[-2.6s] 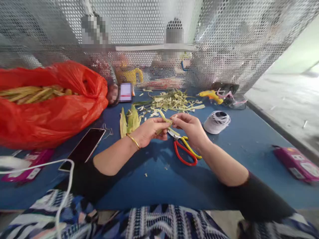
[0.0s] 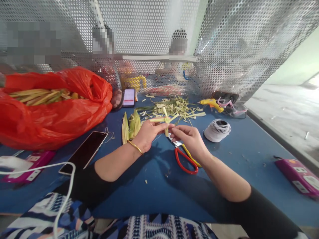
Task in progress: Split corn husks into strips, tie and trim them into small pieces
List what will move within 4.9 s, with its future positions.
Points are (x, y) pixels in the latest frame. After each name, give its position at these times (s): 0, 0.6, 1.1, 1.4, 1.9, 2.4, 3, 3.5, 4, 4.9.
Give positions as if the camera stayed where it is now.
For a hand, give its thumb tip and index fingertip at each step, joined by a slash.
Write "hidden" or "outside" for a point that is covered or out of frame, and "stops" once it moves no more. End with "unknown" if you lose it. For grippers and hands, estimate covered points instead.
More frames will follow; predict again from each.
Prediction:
tied star-shaped husk piece: (166, 121) (169, 124) (167, 125) (167, 124) (170, 127) (173, 138) (174, 142) (172, 135) (167, 124) (167, 126)
left hand: (173, 125)/(171, 121) (175, 127)/(170, 122) (170, 127)/(168, 123) (169, 123)/(169, 124) (173, 130)/(174, 131) (178, 134)/(175, 141) (180, 147)/(170, 152) (177, 135)/(172, 141) (172, 126)/(171, 122) (170, 127)/(170, 123)
right hand: (171, 129)/(171, 134) (170, 132)/(173, 143) (168, 135)/(172, 144) (170, 133)/(172, 144) (171, 134)/(176, 141) (177, 126)/(179, 130) (172, 131)/(176, 137) (174, 130)/(176, 133) (163, 137)/(163, 143) (166, 136)/(166, 146)

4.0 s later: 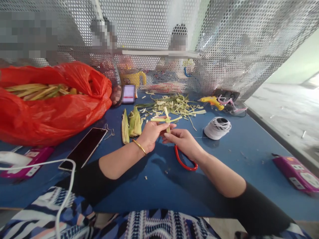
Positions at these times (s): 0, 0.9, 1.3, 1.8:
tied star-shaped husk piece: (167, 121) (167, 123) (171, 126) (172, 132)
left hand: (172, 123)/(172, 119) (170, 124)/(171, 120) (171, 118)/(175, 123) (177, 122)/(178, 130)
right hand: (163, 134)/(164, 140) (166, 133)/(166, 143) (176, 120)/(178, 126) (175, 122)/(175, 128)

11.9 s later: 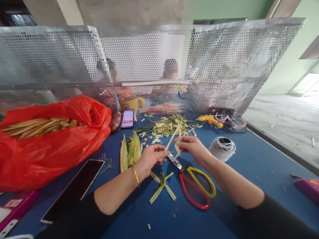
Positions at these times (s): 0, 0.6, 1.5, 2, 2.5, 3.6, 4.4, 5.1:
wide pale corn husk: (124, 155) (124, 155) (124, 155) (124, 155) (124, 155) (165, 148) (166, 147) (171, 153)
thin husk strip: (171, 141) (175, 136) (182, 150) (175, 152) (171, 143) stops
left hand: (174, 153)/(167, 152) (177, 153)/(169, 157) (155, 134)/(155, 133) (135, 137)/(136, 139) (126, 145)/(120, 151) (170, 144)/(164, 143) (167, 144)/(166, 145) (171, 143)/(172, 150)
right hand: (176, 143)/(175, 143) (168, 147)/(173, 153) (188, 142)/(188, 144) (182, 147)/(176, 148) (179, 145)/(176, 143) (161, 159)/(168, 161) (172, 149)/(170, 137) (166, 151)/(170, 145)

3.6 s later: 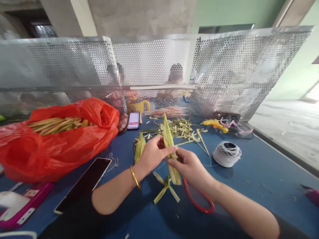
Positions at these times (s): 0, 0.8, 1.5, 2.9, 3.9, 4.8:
wide pale corn husk: (170, 149) (171, 148) (175, 154) (192, 138) (175, 158) (159, 151)
narrow rolled green husk: hidden hidden hidden (134, 141) (123, 154) (123, 154)
left hand: (175, 146)/(169, 144) (171, 145)/(171, 147) (176, 145)/(176, 152) (138, 131)/(139, 136) (173, 146)/(171, 148) (161, 139)/(159, 142)
right hand: (166, 160)/(173, 162) (177, 151)/(175, 139) (171, 152)/(175, 147) (188, 136)/(189, 135) (176, 147)/(177, 142) (194, 130)/(196, 134)

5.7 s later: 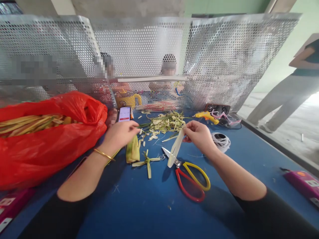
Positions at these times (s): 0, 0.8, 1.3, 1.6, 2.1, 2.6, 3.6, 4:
red and yellow scissors: (182, 169) (182, 169) (182, 169) (182, 169) (182, 169) (182, 169) (182, 169) (183, 162)
pale husk strip: (176, 146) (169, 140) (182, 135) (192, 128) (168, 140) (172, 162) (166, 157) (159, 150)
long husk sliver: hidden hidden (167, 133) (159, 124) (166, 117) hidden hidden hidden
left hand: (140, 133)/(139, 133) (170, 149)/(168, 156) (161, 141)/(163, 148) (148, 129)/(149, 137) (156, 120)/(156, 116) (172, 164)/(172, 168) (164, 160)/(164, 166) (158, 153)/(157, 159)
right hand: (182, 130)/(185, 131) (167, 138)/(169, 141) (181, 128)/(184, 132) (195, 122)/(195, 124) (174, 146)/(177, 150) (176, 165)/(180, 171) (190, 178)/(183, 166) (185, 171)/(178, 161)

